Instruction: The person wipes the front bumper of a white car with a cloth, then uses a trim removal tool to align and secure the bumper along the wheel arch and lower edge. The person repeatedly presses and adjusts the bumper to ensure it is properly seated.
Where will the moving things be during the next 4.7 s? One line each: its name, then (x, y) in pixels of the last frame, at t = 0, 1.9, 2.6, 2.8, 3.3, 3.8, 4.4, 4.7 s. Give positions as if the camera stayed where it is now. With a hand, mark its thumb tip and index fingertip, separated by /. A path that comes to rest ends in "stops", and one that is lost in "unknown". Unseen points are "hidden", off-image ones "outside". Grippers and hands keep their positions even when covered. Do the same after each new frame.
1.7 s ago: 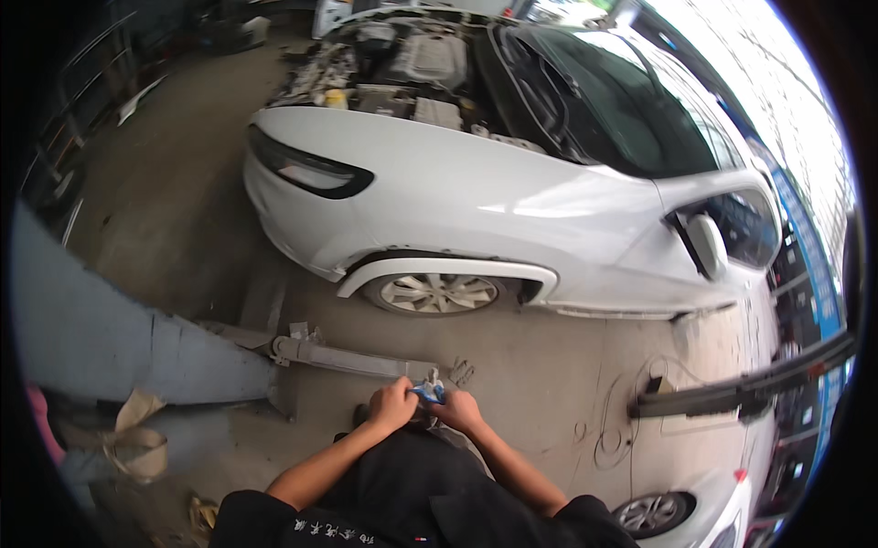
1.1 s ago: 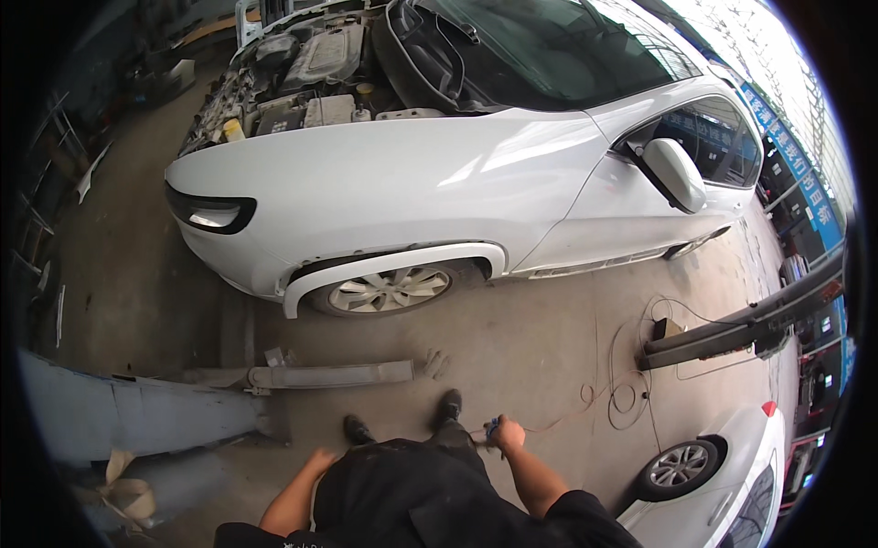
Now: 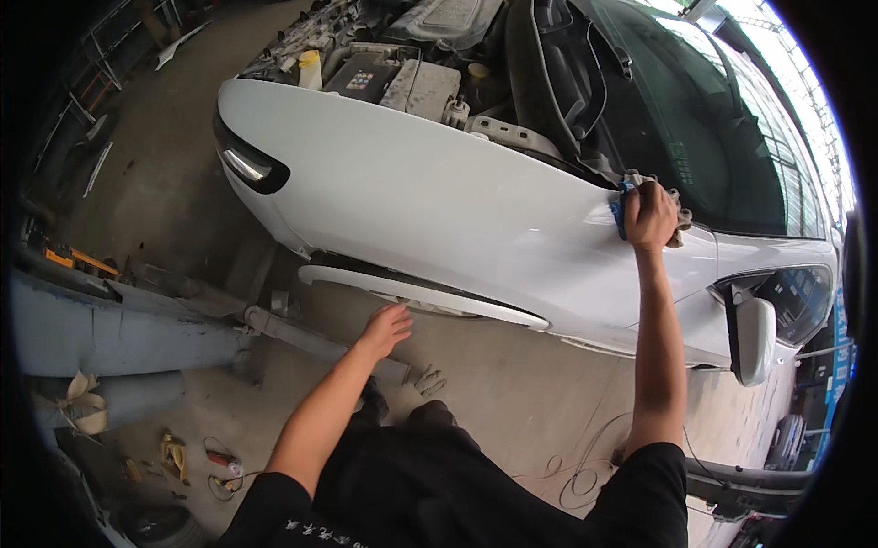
white work gloves with blue cuffs: (645, 205) (670, 231) (635, 205) (645, 203) stops
white wheel arch trim: (418, 292) (388, 324) (393, 331) (393, 331) (393, 328) (385, 324) (379, 320) (374, 320)
left hand: (400, 311)/(402, 310) (411, 320)/(417, 317) (382, 319)/(389, 325) (384, 323)/(391, 326) (373, 329)/(387, 332) (366, 327)/(379, 328) (367, 331)/(380, 332) (376, 330)/(374, 321)
right hand: (635, 190)/(642, 192) (676, 230)/(684, 216) (644, 193)/(645, 190) (677, 189)/(683, 172) (397, 342)/(391, 326) (392, 337)/(389, 324) (385, 327)/(378, 312) (334, 320)/(330, 312)

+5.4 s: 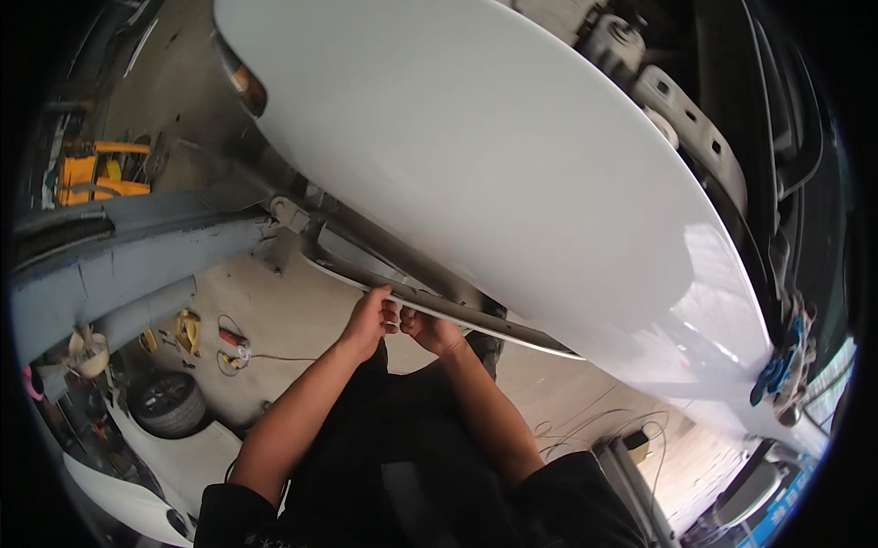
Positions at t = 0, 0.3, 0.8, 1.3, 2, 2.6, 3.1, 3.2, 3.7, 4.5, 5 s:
white wheel arch trim: (425, 307) (440, 304) (446, 306) (445, 299) (449, 292) (439, 272) stops
left hand: (384, 288)/(392, 302) (388, 274)/(396, 297) (389, 268)/(396, 288) (394, 257)/(402, 281) (407, 245)/(410, 268) (399, 288)/(408, 296) (378, 408)/(379, 406) (370, 421)/(373, 418) (362, 437)/(365, 431) (269, 415)/(275, 411) (240, 425)/(241, 422)
right hand: (425, 294)/(412, 303) (429, 287)/(421, 293) (427, 277)/(418, 280) (429, 283)/(420, 285) (520, 351)/(517, 351) (524, 369)/(525, 363) (493, 382)/(503, 376) (474, 379)/(484, 373) (410, 393)/(415, 395) (199, 369)/(180, 348) (141, 530)/(150, 532)

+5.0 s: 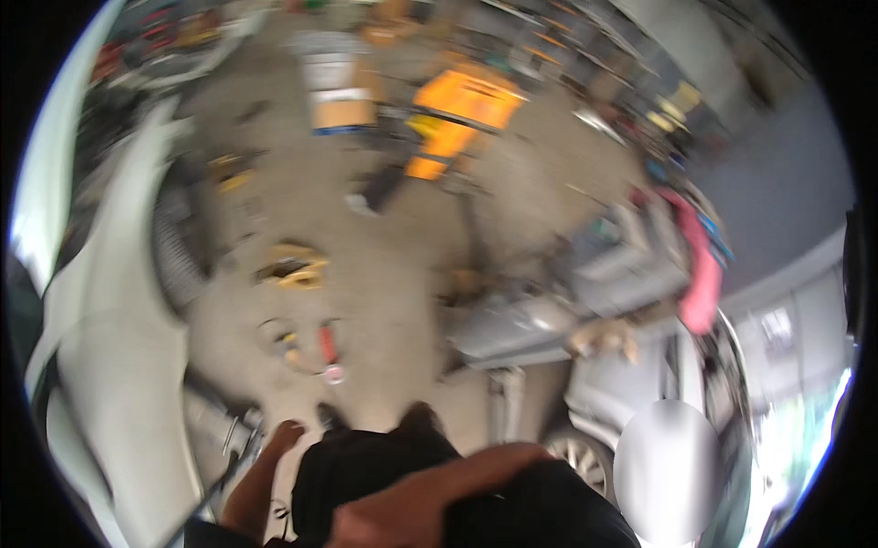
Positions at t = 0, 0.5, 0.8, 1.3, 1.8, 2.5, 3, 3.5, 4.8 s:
metal trim removal tool: hidden hidden hidden hidden hidden hidden (181, 3) (210, 145) (242, 106)
left hand: (302, 435)/(301, 433) (280, 411)/(285, 403) (309, 400)/(311, 397) (292, 325)/(290, 334) outside outside (191, 5)/outside (254, 136)/(251, 151) (301, 138)/(308, 140)
right hand: outside (234, 485)/(228, 464) (333, 327)/(318, 323) (404, 67)/(415, 60) outside outside (190, 35)/(186, 36) (228, 155)/(225, 159) (224, 147)/(224, 148)

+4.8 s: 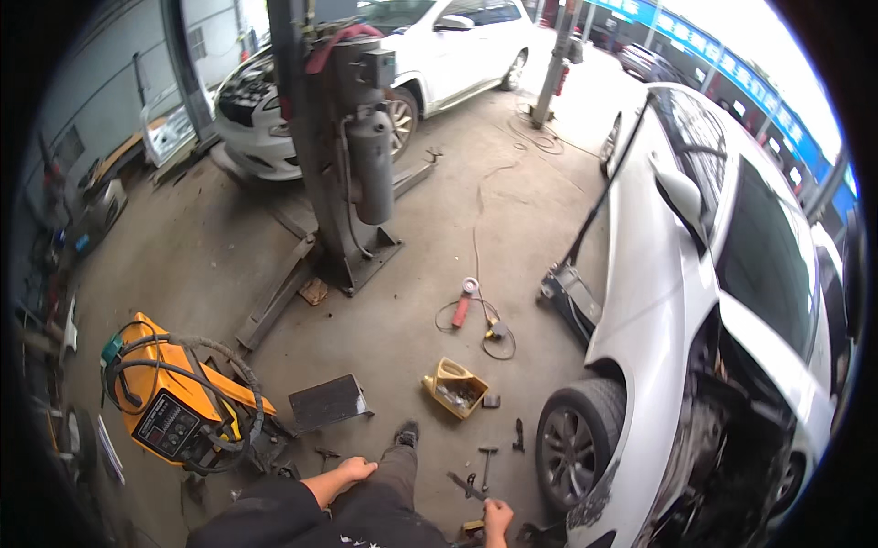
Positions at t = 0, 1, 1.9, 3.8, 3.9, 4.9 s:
white wheel arch trim: (407, 78) (407, 78) (407, 78) (393, 73) (393, 73) (394, 66)
metal trim removal tool: (471, 489) (535, 188) (518, 161) (404, 75) stops
left hand: (378, 466)/(368, 468) (532, 242)/(527, 242) (432, 158)/(429, 167) (388, 93)/(390, 99) (389, 93)/(391, 99) (393, 86)/(391, 88)
right hand: (491, 499)/(490, 501) (528, 219)/(526, 222) (530, 193)/(531, 197) (411, 79)/(408, 81) stops

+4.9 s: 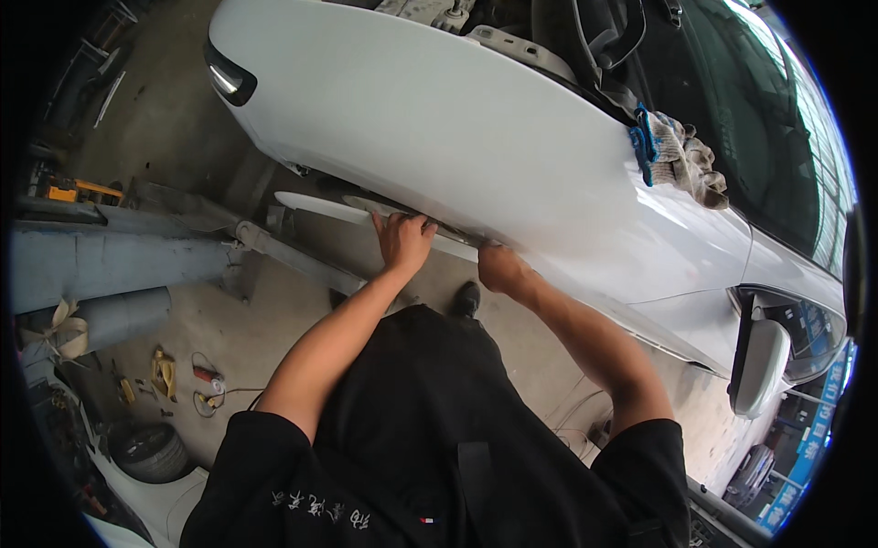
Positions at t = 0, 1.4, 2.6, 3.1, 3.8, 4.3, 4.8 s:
white wheel arch trim: (405, 230) (382, 225) (383, 227) (387, 228) (398, 230) (382, 232) (373, 230)

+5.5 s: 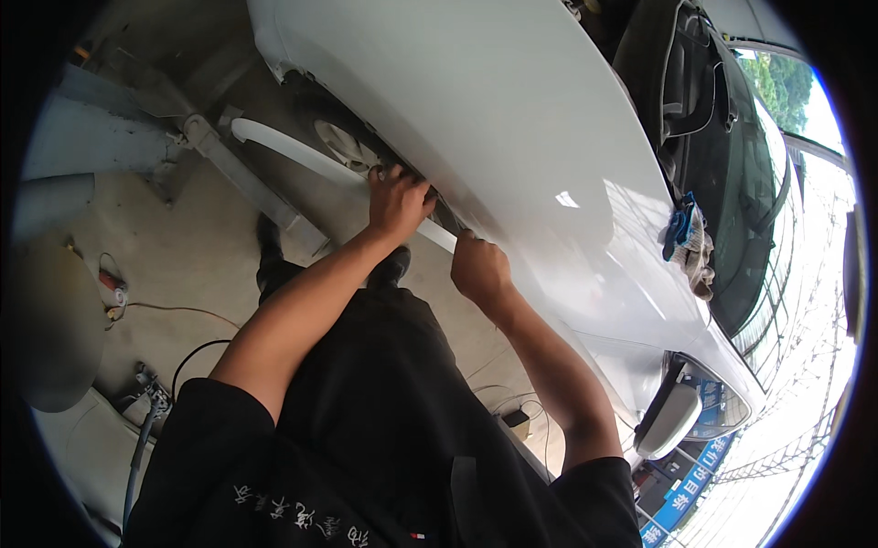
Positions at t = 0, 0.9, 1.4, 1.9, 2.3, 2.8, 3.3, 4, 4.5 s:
white wheel arch trim: (380, 196) (387, 197) (404, 209) (406, 207) (409, 208) (401, 209) (377, 186) (365, 176) (364, 174)
metal trim removal tool: (456, 225) (445, 226) (432, 214) (443, 214) (441, 215) (448, 223) (448, 213) (442, 198) (449, 203)
left hand: (432, 197)/(429, 182) (425, 197)/(422, 183) (421, 184)/(408, 178) (420, 183)/(409, 177) (420, 186)/(409, 180) (425, 195)/(415, 192) (433, 199)/(427, 189) (441, 204)/(433, 193) (443, 200)/(439, 188)
right hand: (468, 255)/(469, 250) (446, 255)/(451, 250) (416, 254)/(433, 244) (436, 250)/(436, 246) (437, 255)/(434, 252) (455, 257)/(453, 254) (469, 249)/(469, 242) (468, 225)/(472, 229) (471, 231)/(477, 237)

